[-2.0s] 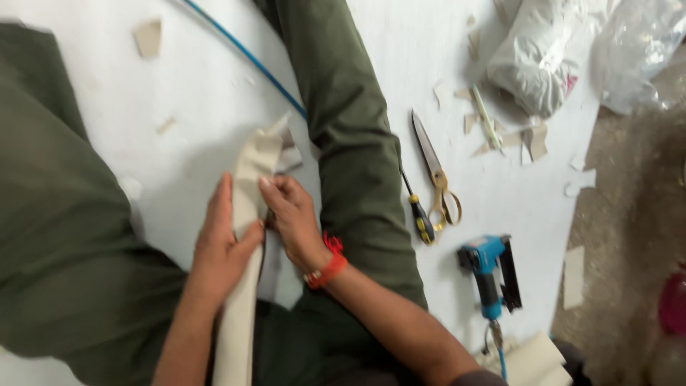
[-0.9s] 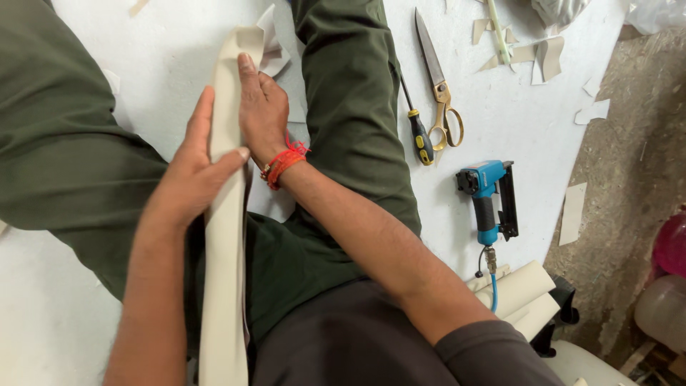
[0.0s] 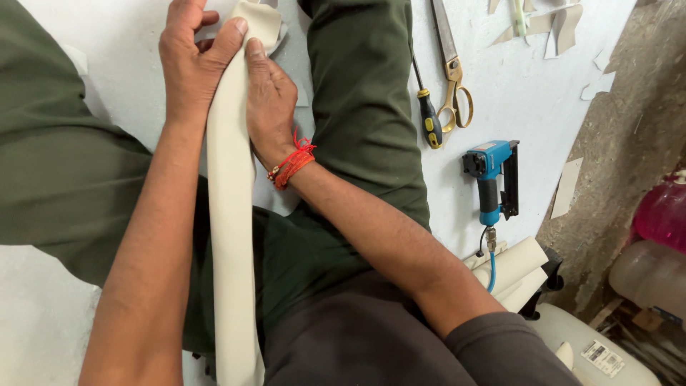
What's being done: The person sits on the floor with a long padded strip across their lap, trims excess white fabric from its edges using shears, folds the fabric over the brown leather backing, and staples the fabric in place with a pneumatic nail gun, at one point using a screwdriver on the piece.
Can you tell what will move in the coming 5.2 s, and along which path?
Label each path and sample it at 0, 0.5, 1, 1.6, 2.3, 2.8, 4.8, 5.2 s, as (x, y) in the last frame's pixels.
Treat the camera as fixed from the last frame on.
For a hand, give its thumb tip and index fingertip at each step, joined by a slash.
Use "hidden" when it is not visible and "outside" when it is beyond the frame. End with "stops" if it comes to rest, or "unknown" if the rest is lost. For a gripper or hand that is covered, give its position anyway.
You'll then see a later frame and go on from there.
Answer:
left hand: (242, 21)/outside (250, 56)/(235, 11) (254, 82)/(234, 24) (250, 81)/(239, 25) (231, 45)/outside (256, 56)/(213, 13) unknown
right hand: (255, 46)/(231, 70) (261, 52)/(236, 75) (264, 55)/(237, 73) (267, 77)/(244, 99) (260, 77)/(233, 106) (263, 83)/(232, 104) (256, 77)/(231, 95) (253, 77)/(231, 98)

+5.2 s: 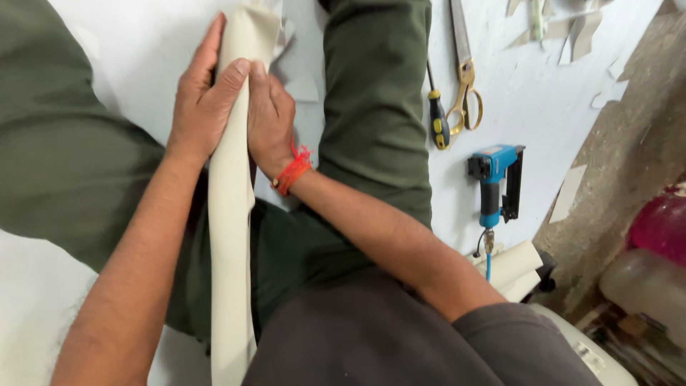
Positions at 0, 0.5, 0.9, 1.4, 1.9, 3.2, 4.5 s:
long padded strip with cream fabric and brown backing: (230, 206) (230, 205) (229, 200) (224, 209) (220, 211) (350, 214) (361, 215)
blue pneumatic staple gun: (495, 179) (495, 179) (495, 179) (495, 179) (495, 179) (491, 173) (427, 210)
left hand: (248, 67)/(220, 5) (223, 43)/(209, 13) outside (237, 88)/(214, 29) (212, 114)/(179, 50) (368, 158)/(373, 92) (379, 178)/(395, 95)
right hand: (263, 68)/(239, 87) (259, 65)/(235, 88) (262, 67)/(238, 91) (249, 69)/(230, 92) (213, 61)/(225, 91) (469, 185)/(513, 164) (434, 236)/(436, 219)

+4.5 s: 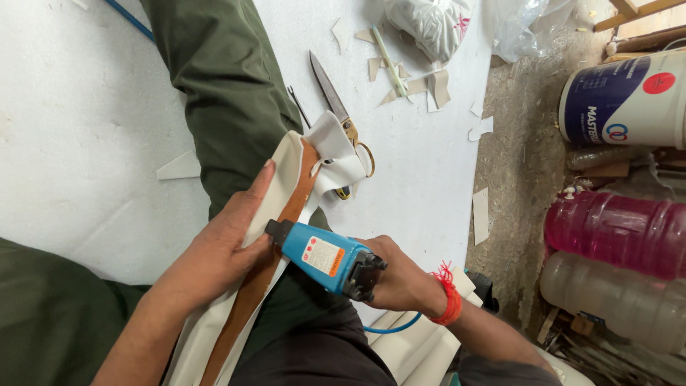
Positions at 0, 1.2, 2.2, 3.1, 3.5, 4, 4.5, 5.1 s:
long padded strip with cream fabric and brown backing: (255, 281) (256, 277) (246, 303) (240, 293) (235, 294) (235, 298) (239, 296) (237, 288)
blue pneumatic staple gun: (327, 261) (330, 238) (369, 217) stops
left hand: (271, 239)/(269, 159) (266, 242)/(271, 163) (237, 297)/(245, 227) (242, 286)/(244, 224) (245, 274)/(250, 219) (234, 281)/(246, 222) (238, 276)/(243, 216) (238, 234)/(259, 208)
right hand: (342, 285)/(341, 267) (346, 267)/(341, 243) (363, 244)/(366, 233) (267, 233)/(279, 247) (276, 226)/(268, 229) (259, 233)/(263, 237) (255, 237)/(267, 242) (246, 236)/(261, 237)

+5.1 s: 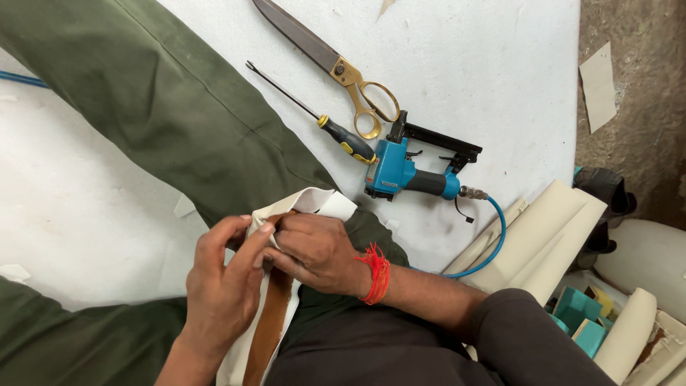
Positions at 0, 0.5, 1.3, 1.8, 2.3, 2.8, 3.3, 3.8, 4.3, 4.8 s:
long padded strip with cream fabric and brown backing: (270, 311) (261, 310) (263, 304) (275, 302) (287, 289) (282, 285) (288, 288) (306, 287) (307, 285) (315, 284)
blue pneumatic staple gun: (414, 168) (414, 168) (414, 168) (414, 168) (414, 168) (414, 168) (414, 168) (414, 168) (414, 165) (481, 136)
left hand: (260, 252)/(263, 228) (252, 242)/(260, 228) (270, 254)/(236, 202) (282, 259)/(259, 227) (296, 263)/(285, 223) (297, 263)/(265, 225) (298, 267)/(270, 231) (301, 277)/(313, 230) (302, 268)/(317, 211) (328, 263)/(318, 203)
right hand: (266, 255)/(283, 248) (264, 258)/(272, 247) (272, 241)/(278, 239) (290, 233)/(298, 234) (300, 237)/(307, 239) (288, 237)/(300, 242) (302, 249)/(315, 253) (327, 240)/(325, 233) (404, 202)/(421, 169) (466, 162)/(470, 157)

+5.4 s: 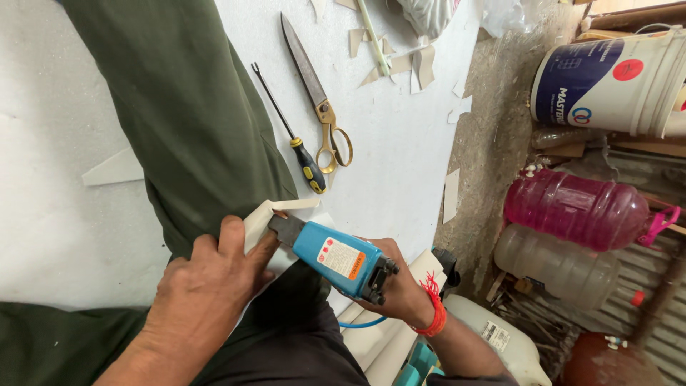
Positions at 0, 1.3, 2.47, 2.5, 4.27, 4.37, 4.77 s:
long padded strip with cream fabric and brown backing: (247, 295) (194, 342) (181, 325) (183, 326) hidden outside outside
blue pneumatic staple gun: (334, 257) (320, 270) (320, 303) (317, 305) (350, 206) (345, 209) (343, 227)
left hand: (262, 273)/(279, 216) (255, 277)/(274, 215) (262, 226)/(260, 218) (261, 226)/(260, 219) unknown
right hand: (337, 286)/(336, 256) (319, 299)/(320, 275) (331, 323)/(317, 268) (331, 326)/(316, 269) (340, 221)/(357, 190) (333, 229)/(357, 190) (288, 243)/(277, 226)

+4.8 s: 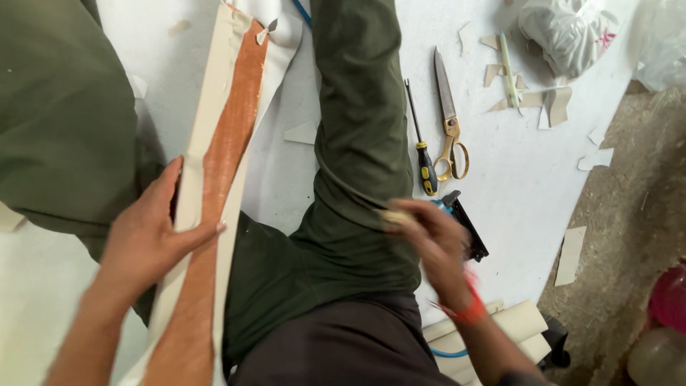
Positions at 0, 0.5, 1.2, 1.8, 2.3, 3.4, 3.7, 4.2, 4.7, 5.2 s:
long padded strip with cream fabric and brown backing: (206, 220) (237, 191) (251, 175) (246, 178) (247, 171) (250, 182) (250, 181) (247, 172) stops
left hand: (215, 228)/(175, 159) (247, 167)/(206, 100) (263, 166)/(241, 100) (236, 37)/(223, 7) (260, 37)/outside (261, 135)/(256, 89) (261, 134)/(257, 89) (256, 13)/outside (263, 65)/(236, 18) (261, 55)/(229, 2)
right hand: (403, 219)/(396, 205) (262, 95)/(249, 104) (266, 57)/(273, 105) (273, 67)/(250, 91) (277, 73)/(254, 95) (276, 70)/(256, 98) (275, 66)/(261, 105) (279, 68)/(258, 100) (279, 70)/(255, 91) (273, 71)/(254, 98)

